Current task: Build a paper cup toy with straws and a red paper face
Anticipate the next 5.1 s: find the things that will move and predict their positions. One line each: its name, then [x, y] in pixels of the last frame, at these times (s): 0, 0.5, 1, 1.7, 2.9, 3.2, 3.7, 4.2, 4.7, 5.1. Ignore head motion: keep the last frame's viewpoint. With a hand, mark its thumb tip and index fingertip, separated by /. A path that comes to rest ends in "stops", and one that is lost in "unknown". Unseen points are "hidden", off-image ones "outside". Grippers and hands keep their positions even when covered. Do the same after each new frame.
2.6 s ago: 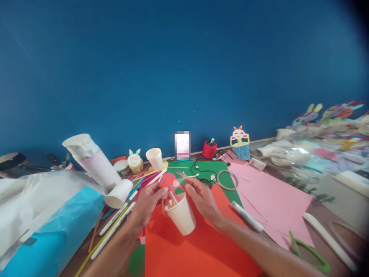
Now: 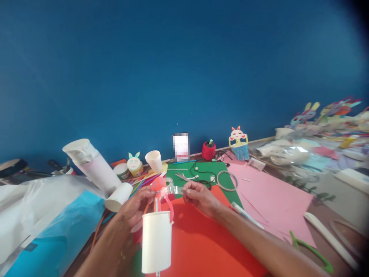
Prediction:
white paper cup toy with straws and red paper face: hidden [170, 239] [183, 242] [186, 238] [185, 223] [183, 224] [184, 221] [181, 221] [179, 218] [181, 213]
right hand: [187, 192]/[187, 193] [182, 194]/[183, 200] [178, 203]/[179, 205] [178, 203]/[173, 201] [183, 190]/[185, 197] [183, 191]/[185, 198] [183, 190]/[185, 196] [184, 189]/[183, 196] [183, 190]/[184, 197] [186, 186]/[190, 195]

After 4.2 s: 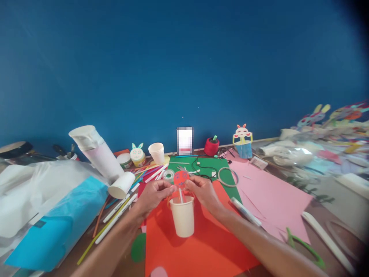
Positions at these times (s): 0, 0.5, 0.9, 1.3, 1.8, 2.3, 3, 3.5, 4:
white paper cup toy with straws and red paper face: [183, 210] [181, 208] [183, 203] [183, 205] [182, 207] [181, 207] [175, 205] [178, 210] [177, 214]
left hand: [176, 188]/[174, 192] [173, 186]/[172, 190] [166, 180]/[171, 181] [169, 184]/[175, 183] [170, 184]/[173, 186] [172, 185]/[175, 186] [169, 182]/[170, 183] [173, 187]/[175, 189] [174, 188]/[173, 192]
right hand: [187, 181]/[185, 188] [186, 181]/[186, 189] [189, 178]/[192, 187] [188, 178]/[191, 188] [187, 179]/[190, 188] [187, 180]/[187, 188] [188, 180]/[187, 191] [183, 186]/[186, 193] [189, 185]/[190, 197]

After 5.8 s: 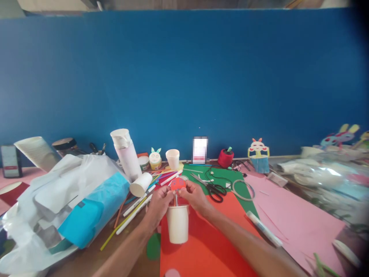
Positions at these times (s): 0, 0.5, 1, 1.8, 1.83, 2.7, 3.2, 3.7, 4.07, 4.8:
left hand: [177, 190]/[178, 192] [179, 193]/[178, 195] [182, 198]/[182, 191] [181, 199]/[179, 191] [181, 199]/[179, 191] [179, 192]/[180, 192] [176, 190]/[176, 197] [177, 194]/[177, 195] [177, 193]/[176, 194] [176, 190]/[176, 187]
right hand: [180, 189]/[177, 188] [184, 186]/[182, 191] [183, 187]/[182, 191] [182, 188]/[183, 192] [182, 188]/[183, 192] [187, 182]/[186, 192] [186, 185]/[187, 192] [182, 189]/[181, 190] [184, 187]/[184, 191] [185, 185]/[184, 189]

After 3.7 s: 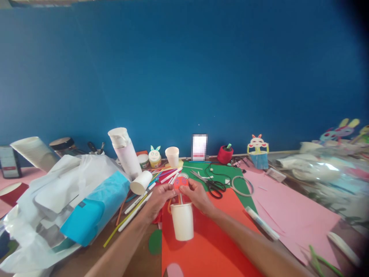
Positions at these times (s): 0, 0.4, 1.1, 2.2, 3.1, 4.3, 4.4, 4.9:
white paper cup toy with straws and red paper face: [182, 215] [182, 213] [177, 210] [177, 211] [177, 213] [178, 220] [178, 219] [172, 219]
left hand: [177, 192]/[176, 193] [177, 191]/[175, 192] [176, 188]/[175, 185] [175, 192]/[172, 190] [174, 193]/[172, 190] [176, 197]/[174, 197] [176, 197]/[174, 197] [175, 194]/[174, 186]
right hand: [182, 187]/[181, 188] [183, 185]/[184, 189] [185, 183]/[184, 187] [182, 186]/[184, 191] [181, 187]/[181, 189] [179, 191]/[181, 195] [178, 191]/[180, 196] [177, 187]/[177, 194]

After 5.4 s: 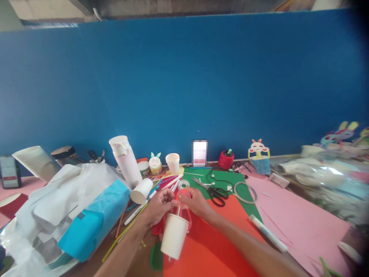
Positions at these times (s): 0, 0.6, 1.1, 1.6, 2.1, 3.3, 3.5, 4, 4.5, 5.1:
white paper cup toy with straws and red paper face: [175, 229] [174, 231] [176, 236] [175, 237] [179, 238] [177, 230] [176, 231] [175, 216] [177, 207] [174, 201]
left hand: [177, 203]/[173, 199] [175, 205]/[175, 203] [176, 210]/[177, 209] [178, 207]/[175, 206] [179, 205]/[176, 206] [175, 196]/[176, 208] [178, 201]/[176, 208] [170, 187]/[176, 193] [169, 187]/[178, 186] [170, 190]/[173, 183]
right hand: [181, 195]/[182, 199] [180, 196]/[183, 201] [180, 204]/[181, 205] [179, 198]/[183, 206] [179, 198]/[183, 204] [181, 192]/[183, 200] [182, 190]/[185, 199] [182, 192]/[183, 199] [186, 187]/[188, 195] [193, 187]/[188, 194]

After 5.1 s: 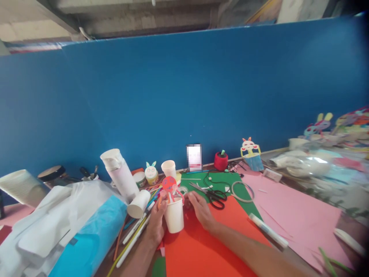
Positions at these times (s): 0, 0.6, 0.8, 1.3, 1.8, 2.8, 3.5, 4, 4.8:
white paper cup toy with straws and red paper face: [173, 211] [175, 213] [176, 214] [175, 213] [175, 211] [176, 211] [176, 209] [177, 207] [192, 184]
left hand: [168, 200]/[170, 192] [170, 203]/[170, 193] [170, 204]/[169, 193] [168, 202]/[169, 192] [169, 201]/[170, 191] [169, 201]/[173, 192] [170, 201]/[174, 192] [171, 201]/[172, 190] [150, 195]/[159, 194]
right hand: [190, 194]/[186, 201] [186, 196]/[187, 207] [186, 196]/[188, 207] [188, 195]/[188, 208] [177, 219]/[177, 198] [178, 215]/[177, 198] [178, 214]/[177, 198] [179, 213]/[180, 194] [193, 188]/[196, 174]

